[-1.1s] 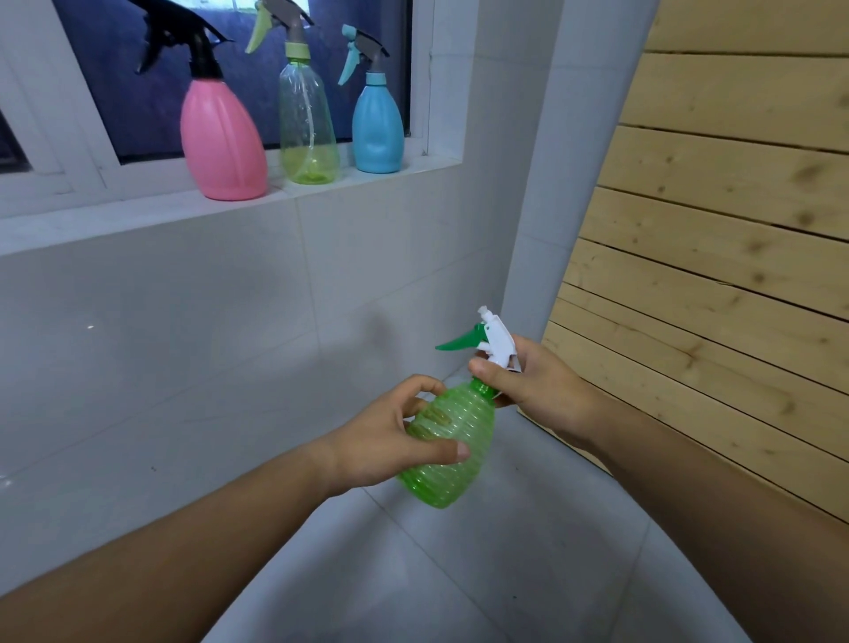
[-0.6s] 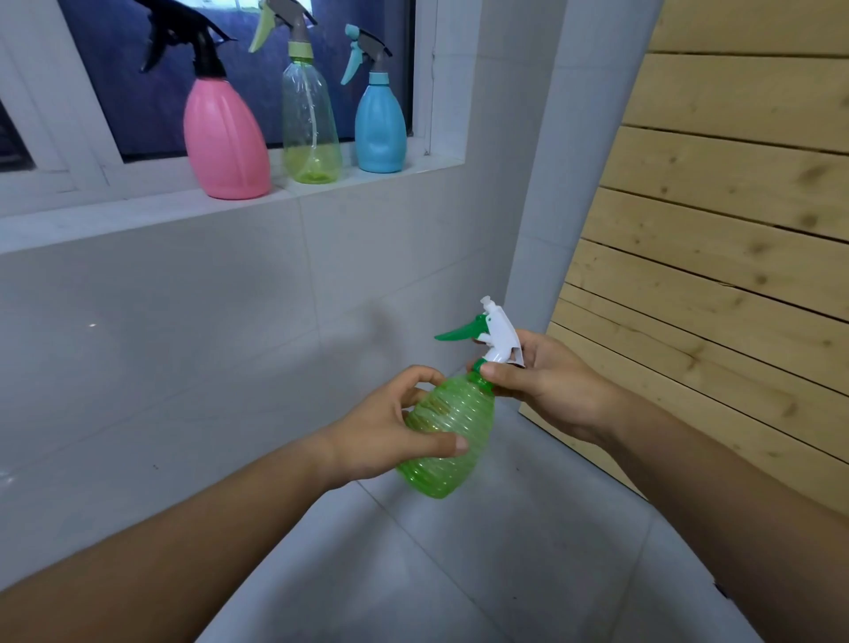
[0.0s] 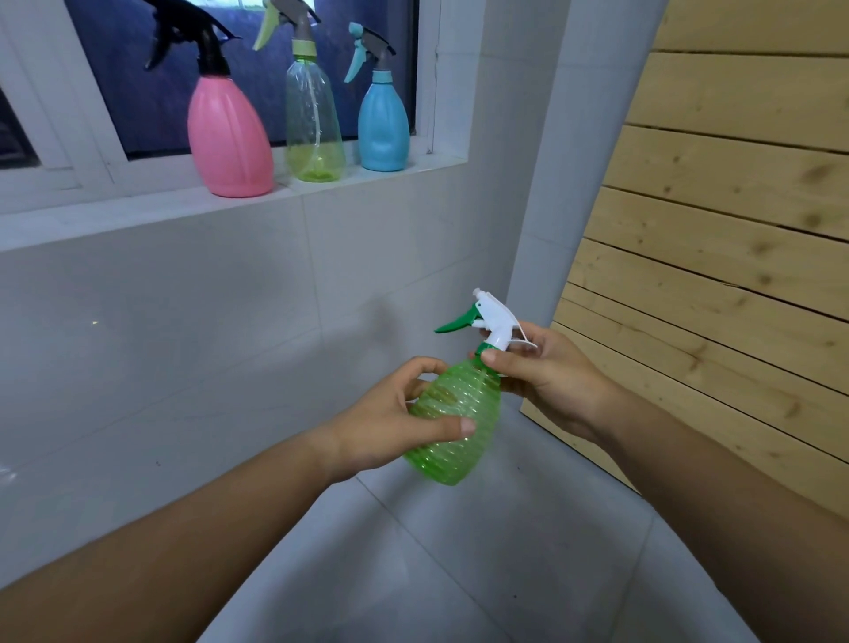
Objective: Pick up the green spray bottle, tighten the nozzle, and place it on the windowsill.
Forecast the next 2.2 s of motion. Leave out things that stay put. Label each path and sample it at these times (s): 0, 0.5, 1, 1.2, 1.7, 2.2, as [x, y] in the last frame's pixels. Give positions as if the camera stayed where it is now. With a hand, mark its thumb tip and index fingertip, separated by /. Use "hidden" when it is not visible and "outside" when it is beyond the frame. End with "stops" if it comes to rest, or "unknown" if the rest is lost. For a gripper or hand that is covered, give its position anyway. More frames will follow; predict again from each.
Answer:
green ribbed spray bottle with white nozzle: [464, 402] [463, 397] [462, 385] [451, 356] [270, 199] [92, 126]
left hand: [469, 431]/[458, 383] [473, 411]/[472, 393] [474, 395]/[461, 377] [460, 359]/[450, 346] [263, 221]/[264, 190] [98, 154]/[87, 129]
right hand: [481, 354]/[473, 335] [490, 342]/[471, 327] [484, 340]/[475, 329] [480, 322]/[473, 311] [303, 231]/[312, 193] [127, 163]/[117, 123]

